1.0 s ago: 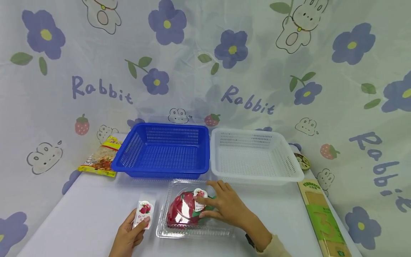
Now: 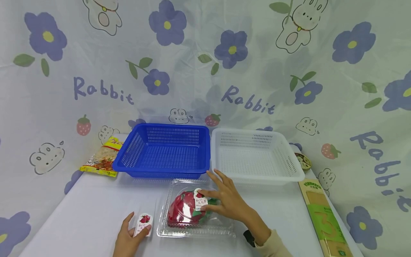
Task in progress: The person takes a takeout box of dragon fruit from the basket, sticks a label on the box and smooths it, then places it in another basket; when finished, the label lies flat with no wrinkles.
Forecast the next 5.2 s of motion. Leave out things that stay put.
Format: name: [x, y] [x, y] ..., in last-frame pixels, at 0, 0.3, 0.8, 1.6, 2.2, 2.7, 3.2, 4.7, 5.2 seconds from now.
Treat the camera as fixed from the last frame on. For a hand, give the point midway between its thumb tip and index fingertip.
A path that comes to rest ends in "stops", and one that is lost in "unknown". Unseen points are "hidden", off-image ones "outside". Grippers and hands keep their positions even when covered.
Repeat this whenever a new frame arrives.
left hand: [136, 223] [138, 226] [132, 221] [161, 211] [166, 212] stops
right hand: [196, 203] [197, 204] [199, 203] [212, 206] [224, 215] stops

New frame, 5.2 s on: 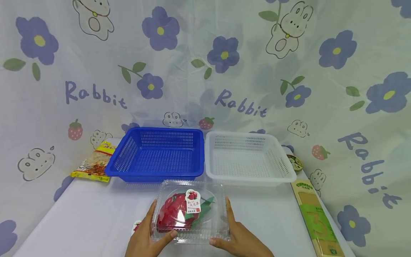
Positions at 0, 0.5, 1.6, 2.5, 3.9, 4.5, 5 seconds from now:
clear takeout box of dragon fruit: [191, 211] [193, 208] [201, 198] [210, 188] [218, 174] [222, 169] [223, 166]
dragon fruit label sticker: [193, 201] [196, 198] [204, 188] [212, 179] [219, 165] [223, 160] [225, 157]
left hand: [160, 217] [162, 216] [169, 207] [178, 194] [187, 178] [191, 174] [194, 169]
right hand: [216, 218] [221, 213] [231, 193] [240, 184] [245, 172] [248, 166] [250, 163]

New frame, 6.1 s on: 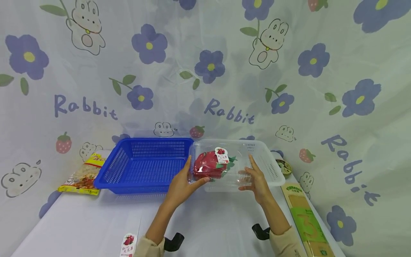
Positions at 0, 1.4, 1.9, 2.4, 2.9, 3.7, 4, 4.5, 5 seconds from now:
clear takeout box of dragon fruit: [221, 165] [227, 161] [229, 160] [230, 161] stops
dragon fruit label sticker: [222, 156] [228, 151] [230, 151] [230, 151] [230, 152] stops
left hand: [194, 168] [201, 166] [200, 175] [204, 178] stops
right hand: [246, 162] [250, 157] [251, 156] [252, 156] [251, 155] stops

